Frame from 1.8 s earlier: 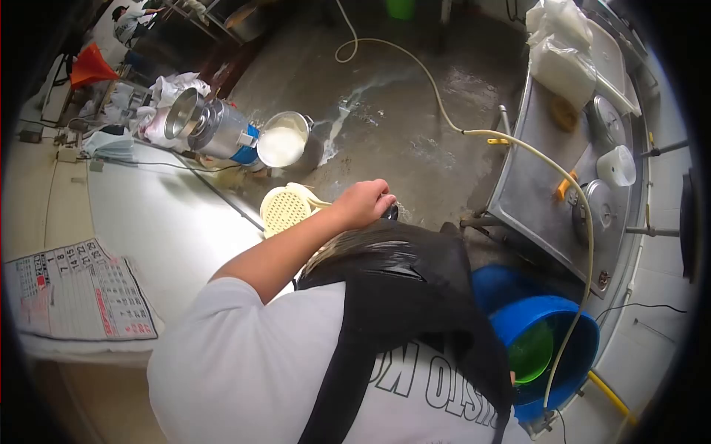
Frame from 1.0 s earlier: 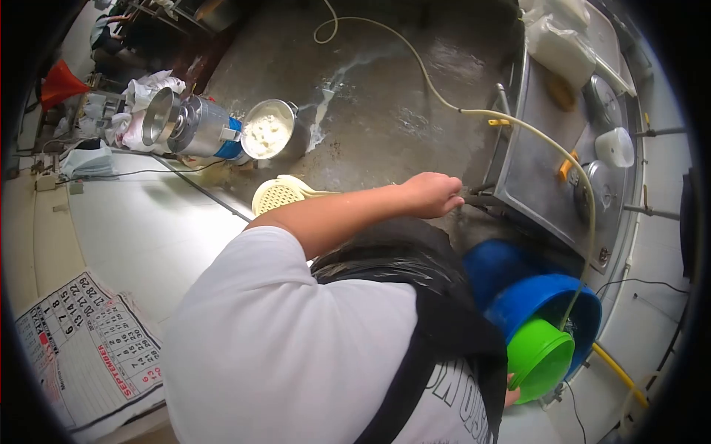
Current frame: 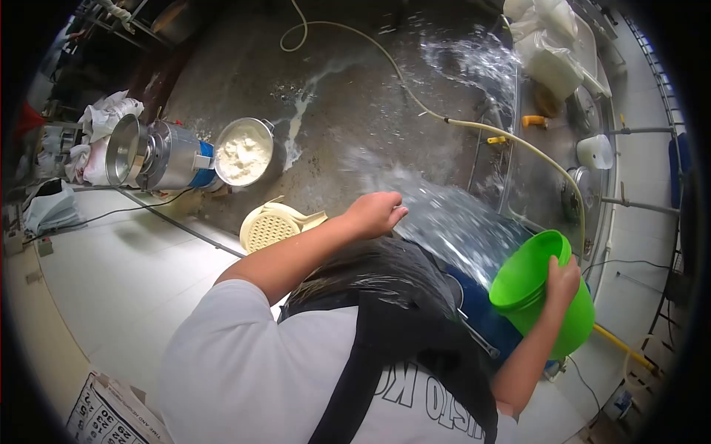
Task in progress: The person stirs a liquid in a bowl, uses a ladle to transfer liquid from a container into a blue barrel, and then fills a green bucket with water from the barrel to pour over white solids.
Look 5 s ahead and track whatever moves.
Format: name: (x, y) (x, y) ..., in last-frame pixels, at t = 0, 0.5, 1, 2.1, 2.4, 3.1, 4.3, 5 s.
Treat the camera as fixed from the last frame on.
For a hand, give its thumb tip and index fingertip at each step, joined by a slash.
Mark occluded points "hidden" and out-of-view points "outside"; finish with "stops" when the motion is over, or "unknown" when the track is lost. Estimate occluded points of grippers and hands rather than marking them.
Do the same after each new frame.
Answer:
large green bucket: (541, 294) (566, 315) (544, 329) (536, 311) (537, 320) (563, 330) (325, 222) (232, 225)
left hand: (404, 208)/(395, 206) (397, 209)/(390, 207) (422, 219)/(412, 216) (415, 244)/(403, 241) (442, 243)/(430, 240) (504, 280)/(500, 264) (288, 227)/(306, 228) (209, 241)/(215, 250)
right hand: (555, 256)/(565, 255) (595, 324)/(593, 329) (555, 340)/(556, 341) (525, 320)/(526, 323) (528, 339)/(525, 337) (586, 357)/(592, 352) (301, 186)/(312, 171) (242, 206)/(240, 192)

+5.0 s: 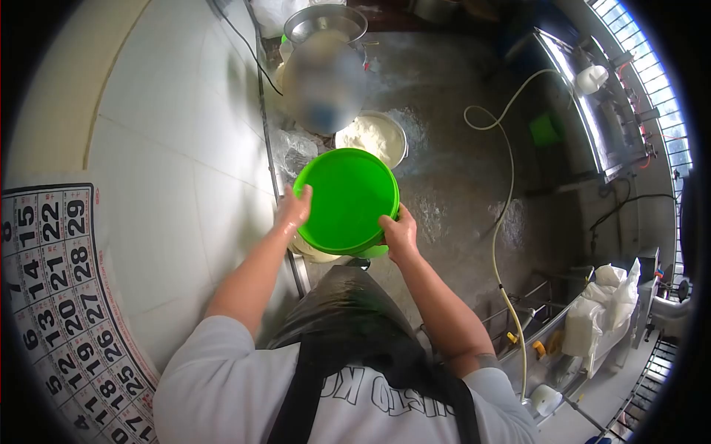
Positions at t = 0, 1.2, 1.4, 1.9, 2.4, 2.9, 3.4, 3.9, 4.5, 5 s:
large green bucket: (345, 203) (356, 231) (330, 198) (376, 247) (432, 322) (344, 235) (462, 293) (491, 398) outside outside
left hand: (309, 184)/(295, 188) (358, 188)/(352, 187) (349, 190)/(341, 180) (397, 268)/(386, 257) (434, 293)/(429, 289) (317, 189)/(316, 188) (438, 341)/(439, 332) (425, 273)/(415, 260) (407, 276)/(394, 268) (398, 310)/(386, 299)
right hand: (382, 213)/(387, 199) (398, 258)/(395, 263) (403, 275)/(406, 272) (432, 331)/(430, 333) (470, 331)/(455, 324) (428, 276)/(430, 269) (469, 320)/(464, 315) (481, 441)/(486, 433) outside outside

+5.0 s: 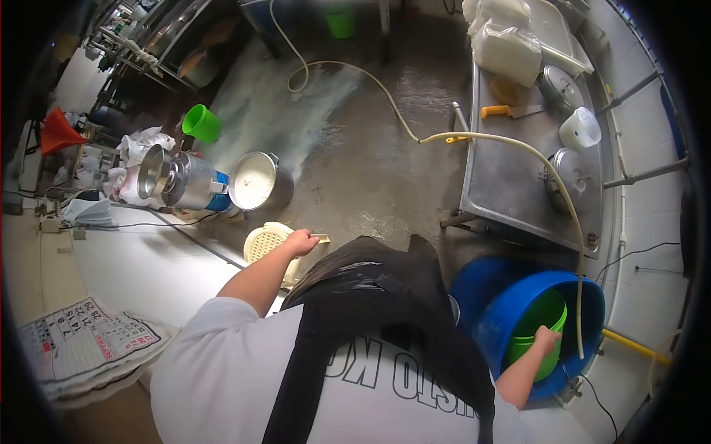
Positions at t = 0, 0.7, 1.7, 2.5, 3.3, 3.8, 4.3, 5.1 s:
large green bucket: (537, 336) (535, 324) (543, 338) (484, 287) (563, 318) (537, 337) (540, 343) (534, 333)
long yellowish hose: (422, 141) (422, 141) (370, 240) (345, 204) (287, 198) (301, 166) (352, 167) (408, 97)
left hand: (319, 238)/(309, 242) (312, 264)/(301, 265) (370, 233)/(361, 211) (329, 180)/(327, 184) (271, 156)/(276, 169) (277, 55)/(278, 70) (359, 103)/(354, 120) (414, 117)/(403, 115)
right hand: (546, 330)/(558, 332) (521, 314)/(536, 308) (537, 368)/(536, 369) (502, 243)/(521, 236) (597, 343)/(600, 346) (550, 345)/(557, 347) (534, 326)/(549, 330) (532, 316)/(535, 324)

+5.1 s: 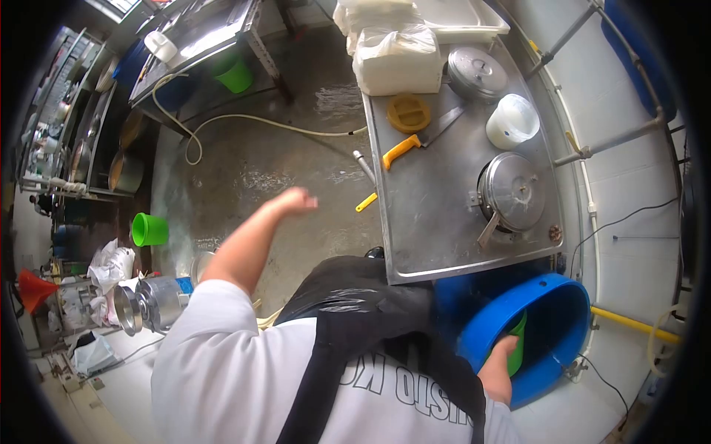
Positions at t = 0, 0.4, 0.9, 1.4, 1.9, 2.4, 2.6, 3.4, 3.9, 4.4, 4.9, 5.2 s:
large green bucket: (513, 344) (514, 323) (518, 326) (529, 351) (438, 339) (188, 205) (168, 192) (134, 198) (119, 219) (112, 205) (100, 216) (86, 244)
left hand: (314, 199)/(304, 197) (284, 328)/(274, 333) (295, 342)/(291, 345) (285, 295)/(281, 300) (302, 266)/(317, 257) (162, 217)/(173, 218) (149, 214)/(157, 213) (145, 219)/(151, 215) (135, 244)/(139, 239) (121, 230)/(127, 229) (115, 234)/(117, 231) (103, 263)/(103, 260)
right hand: (507, 329)/(513, 334) (504, 315)/(507, 319) (507, 334)/(503, 335) (538, 378)/(538, 375) (488, 399)/(510, 384) (201, 174)/(208, 155) (173, 153)/(178, 143) (113, 189)/(115, 183) (100, 216)/(102, 213) (98, 192)/(100, 192) (80, 225)/(83, 225) (66, 265)/(69, 266)

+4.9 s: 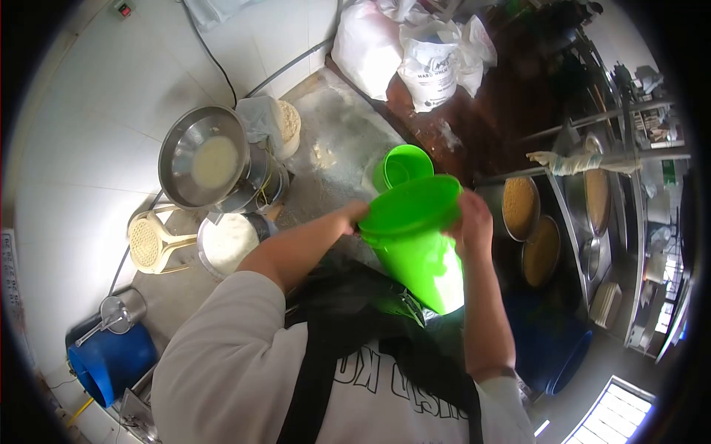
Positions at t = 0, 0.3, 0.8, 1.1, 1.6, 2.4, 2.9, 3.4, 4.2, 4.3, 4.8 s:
large green bucket: (416, 239) (412, 151) (440, 103) (484, 185) (473, 306) (482, 99) (439, 216) (360, 172) (343, 189) (340, 181) (451, 192)
small green bucket: (405, 168) (405, 168) (405, 168) (405, 168) (405, 168) (405, 168) (405, 168) (439, 237) (358, 96) (323, 90) (323, 90)
left hand: (375, 207)/(378, 211) (361, 126)/(366, 132) (386, 33)/(393, 51) (453, 127)/(445, 144) (451, 269)/(447, 280) (435, 91)/(437, 99) (409, 212)/(410, 212) (353, 194)/(347, 192) (319, 206)/(319, 203) (314, 198)/(314, 195) (422, 191)/(419, 193)
right hand: (460, 192)/(458, 188) (418, 43)/(408, 49) (503, 103)/(496, 106) (527, 211)/(523, 207) (529, 283)/(525, 280) (518, 81)/(520, 80) (464, 257)/(452, 261) (429, 246)/(422, 251) (401, 141)/(401, 140) (411, 154)/(410, 152) (479, 303)/(480, 304)

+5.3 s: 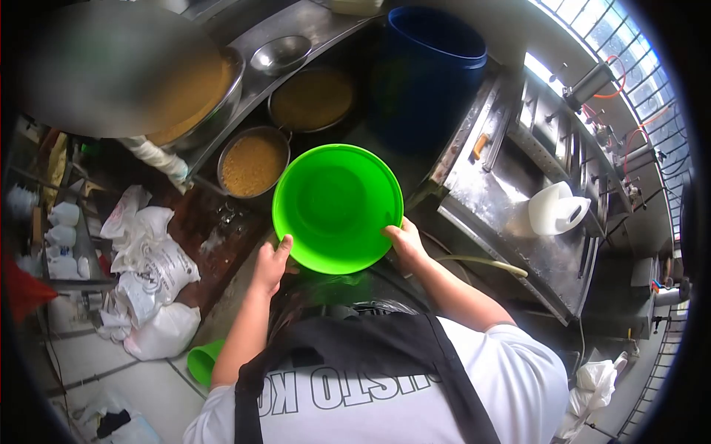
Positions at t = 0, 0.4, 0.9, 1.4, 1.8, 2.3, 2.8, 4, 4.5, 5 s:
large green bucket: (338, 209) (356, 117) outside (426, 43) (428, 56) (415, 71) (410, 69) (339, 2) (195, 178) (157, 303)
left hand: (286, 234)/(291, 233) (289, 164)/(291, 170) (275, 83)/(280, 93) (276, 52)/(284, 61) (330, 55)/(334, 66) (360, 34)/(357, 41) (364, 30)/(362, 37) outside/(303, 0) (179, 229)/(194, 223) (186, 346)/(186, 332)
right hand: (382, 225)/(378, 213) (392, 143)/(389, 141) (450, 11)/(451, 11) (433, 39)/(434, 31) (421, 66)/(419, 54) (418, 81)/(421, 69) (426, 67)/(428, 65) outside (172, 116)/(174, 124) (126, 286)/(126, 288)

